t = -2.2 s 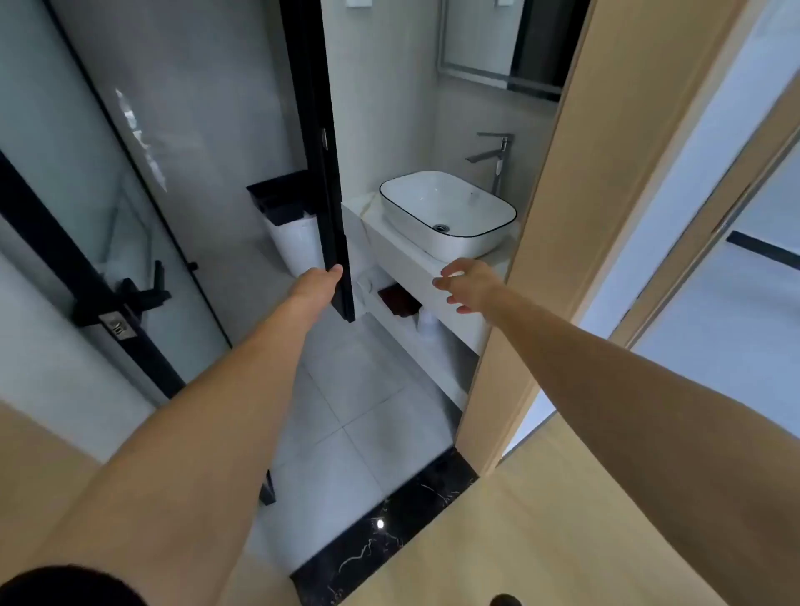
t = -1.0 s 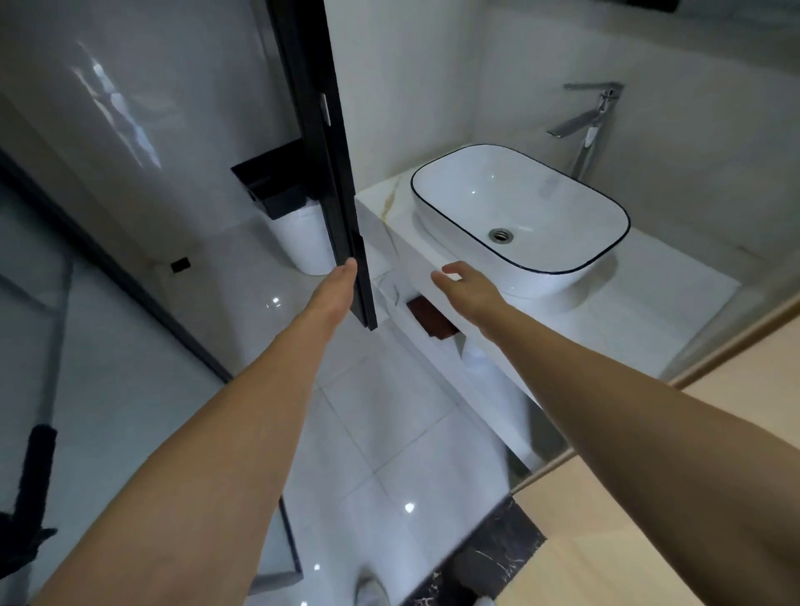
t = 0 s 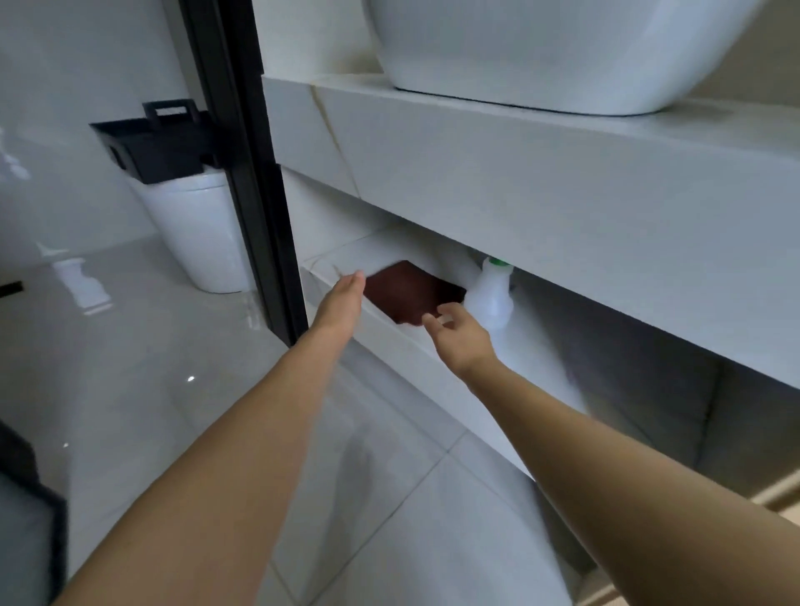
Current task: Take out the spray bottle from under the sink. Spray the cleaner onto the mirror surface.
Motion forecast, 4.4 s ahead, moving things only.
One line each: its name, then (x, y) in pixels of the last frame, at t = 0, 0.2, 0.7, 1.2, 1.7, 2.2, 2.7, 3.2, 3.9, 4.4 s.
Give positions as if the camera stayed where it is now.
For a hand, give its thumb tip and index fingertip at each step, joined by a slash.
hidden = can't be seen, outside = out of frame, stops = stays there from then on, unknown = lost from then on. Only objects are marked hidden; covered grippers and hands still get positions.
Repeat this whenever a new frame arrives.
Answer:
white spray bottle with green trigger: (489, 296) (489, 296) (489, 296) (492, 304) (482, 309) (418, 338) (282, 165) hidden hidden hidden
left hand: (359, 270)/(360, 275) (379, 286)/(378, 287) (423, 295)/(419, 296) (436, 279)/(445, 290) (387, 291)/(403, 303) (347, 310)/(375, 323) (198, 176)/(272, 194) unknown
right hand: (426, 313)/(437, 308) (442, 313)/(451, 307) (511, 326)/(519, 324) (470, 314)/(512, 294) (460, 318)/(499, 299) (403, 343)/(421, 326) (273, 200)/(291, 172) unknown

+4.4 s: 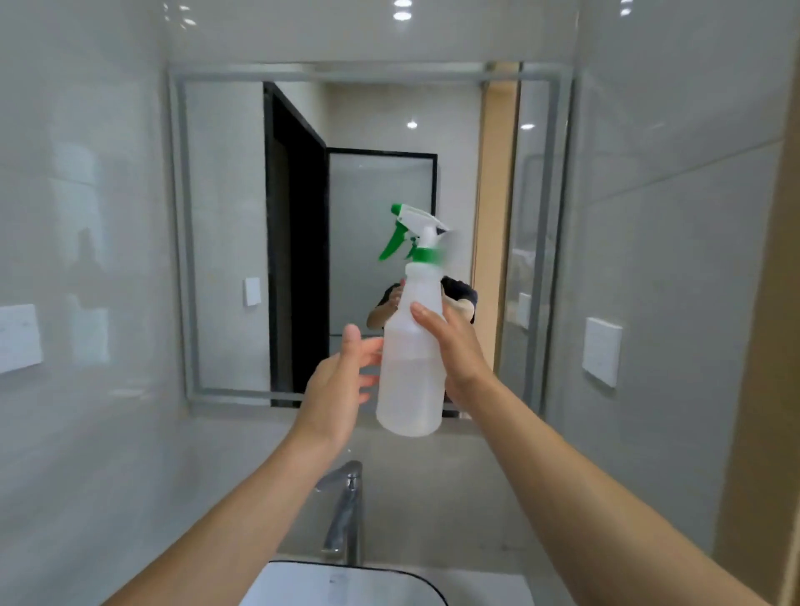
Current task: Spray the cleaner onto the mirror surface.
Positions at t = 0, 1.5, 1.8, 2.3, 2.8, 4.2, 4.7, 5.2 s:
white spray bottle with green trigger: (416, 325) (325, 322) (320, 318) (317, 296) (282, 292) (194, 248) (191, 247) (193, 229)
left hand: (353, 323)/(397, 338) (303, 199)/(288, 230) (288, 183)/(284, 232) (296, 238)/(288, 231) (308, 250)/(289, 237) (218, 204)/(208, 192) (205, 202)/(189, 188) (205, 183)/(195, 175)
right hand: (410, 307)/(405, 302) (327, 304)/(325, 300) (324, 304)/(321, 298) (313, 279)/(319, 264) (262, 271)/(292, 249) (168, 272)/(183, 249) (174, 278)/(191, 249) (166, 261)/(203, 230)

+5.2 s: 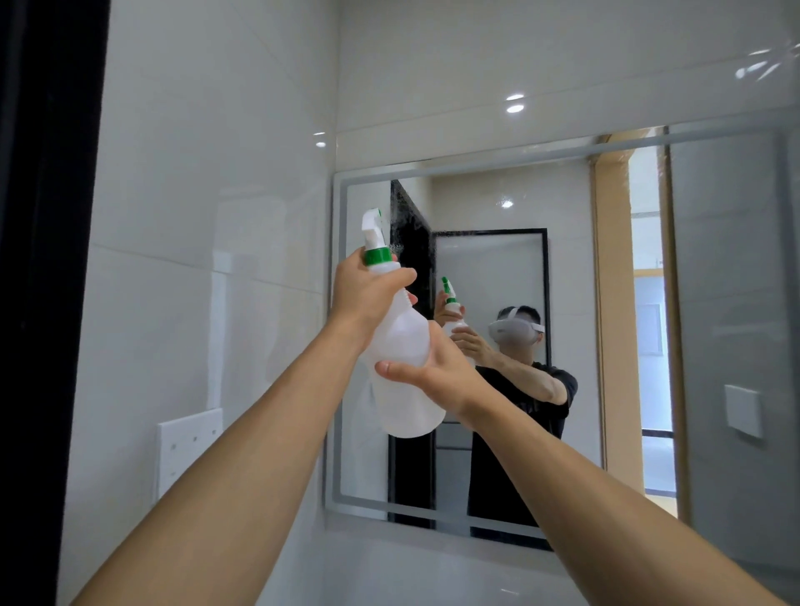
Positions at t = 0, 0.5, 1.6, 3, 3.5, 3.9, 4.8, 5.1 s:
white spray bottle with green trigger: (399, 330) (423, 324) (501, 325) (675, 324) (731, 334) (786, 331) (773, 420) (757, 424)
left hand: (411, 278)/(395, 270) (436, 274)/(422, 260) (515, 276)/(503, 257) (700, 267)/(674, 246) (769, 279)/(739, 250) outside/(791, 248) outside/(781, 326) (799, 373)/(767, 336)
right hand: (373, 368)/(395, 328) (398, 365)/(420, 323) (476, 368)/(497, 326) (645, 368)/(674, 322) (693, 382)/(733, 332) (742, 378)/(785, 330) (732, 460)/(778, 416) (717, 467)/(758, 423)

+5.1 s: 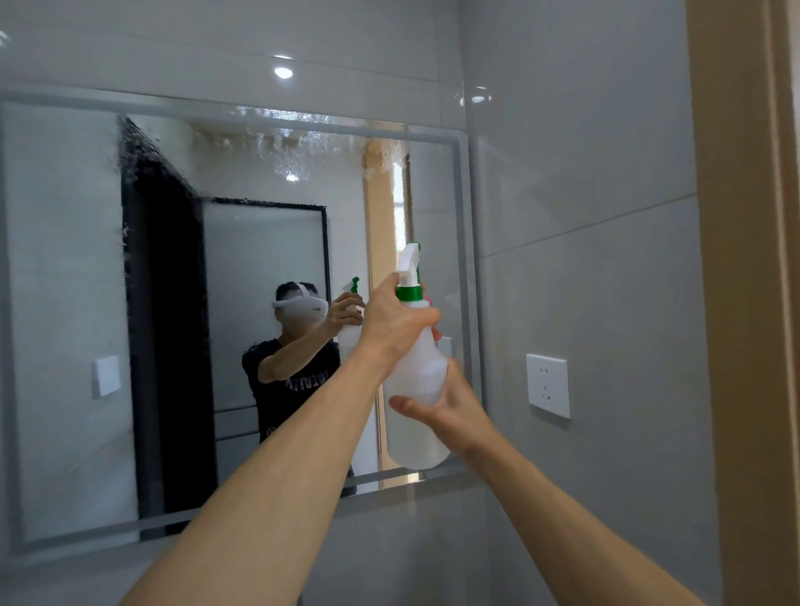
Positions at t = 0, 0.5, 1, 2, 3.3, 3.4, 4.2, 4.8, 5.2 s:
white spray bottle with green trigger: (415, 360) (357, 367) (283, 384) (98, 413) outside outside outside outside outside
left hand: (435, 319)/(422, 294) (375, 324)/(362, 301) (298, 339)/(289, 315) (132, 343)/(105, 320) outside outside (7, 605)/outside outside (134, 592)/(120, 582)
right hand: (389, 398)/(420, 359) (330, 411)/(363, 364) (258, 436)/(285, 377) (44, 483)/(105, 412) outside outside outside outside outside

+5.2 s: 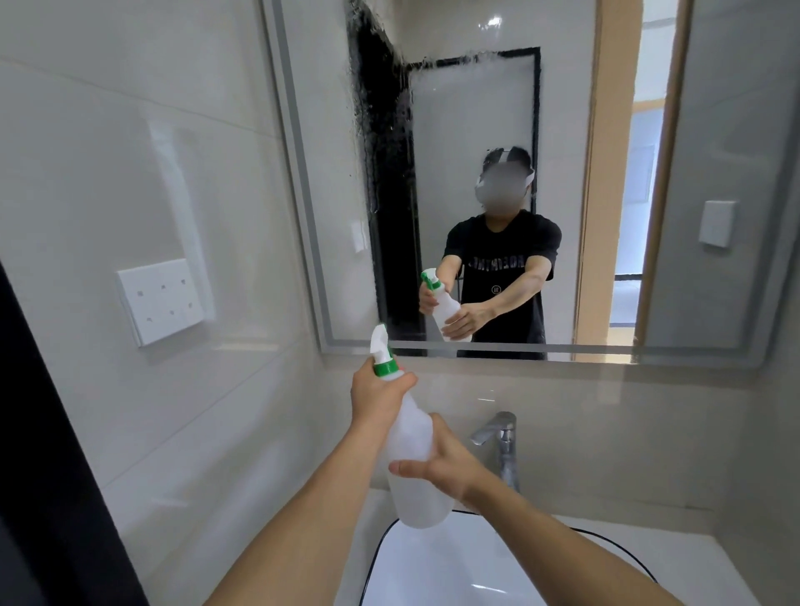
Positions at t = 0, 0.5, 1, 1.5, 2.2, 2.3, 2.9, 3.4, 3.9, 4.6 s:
white spray bottle with green trigger: (408, 430) (441, 427) (464, 401) (455, 354) (514, 343) (527, 342) (606, 348) (667, 368) (709, 432) (704, 503)
left hand: (414, 379)/(403, 371) (452, 377)/(438, 369) (474, 355)/(463, 337) (469, 308)/(455, 289) (532, 301)/(530, 277) (545, 300)/(541, 279) (630, 303)/(615, 284) (709, 319)/(690, 293) (749, 386)/(729, 359) (729, 456)/(712, 433)
right hand: (392, 467)/(412, 428) (424, 463)/(445, 427) (446, 436)/(469, 402) (436, 393)/(459, 353) (491, 383)/(519, 346) (502, 383)/(531, 345) (576, 387)/(608, 350) (633, 406)/(667, 366) (677, 472)/(707, 436) (670, 543)/(703, 511)

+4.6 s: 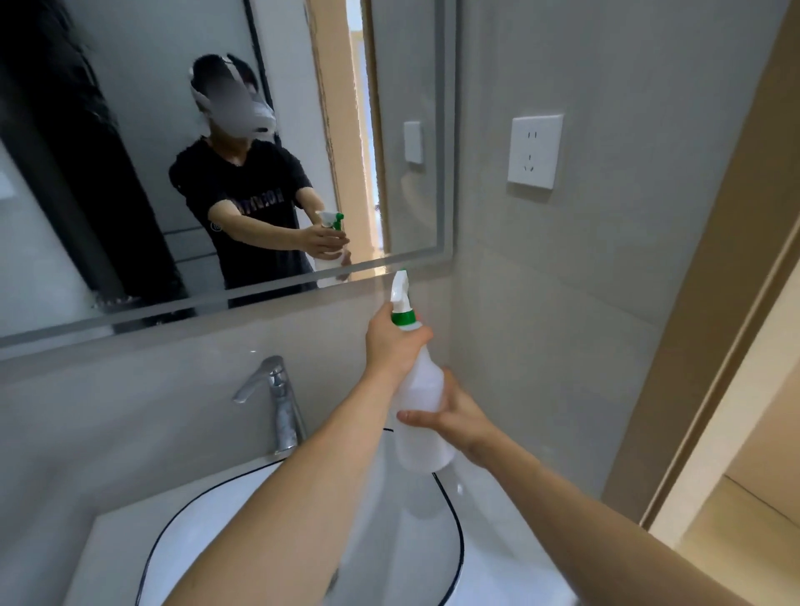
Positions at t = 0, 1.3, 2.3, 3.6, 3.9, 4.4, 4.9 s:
white spray bottle with green trigger: (418, 375) (121, 440) outside outside outside (392, 75) (413, 205)
left hand: (428, 333)/(417, 319) (120, 382)/(94, 366) outside outside outside outside (435, 148)/(421, 125)
right hand: (398, 418)/(420, 381) (104, 509)/(135, 440) outside (142, 68)/outside (248, 67)/(288, 9) (361, 142)/(397, 87) (389, 260)/(419, 212)

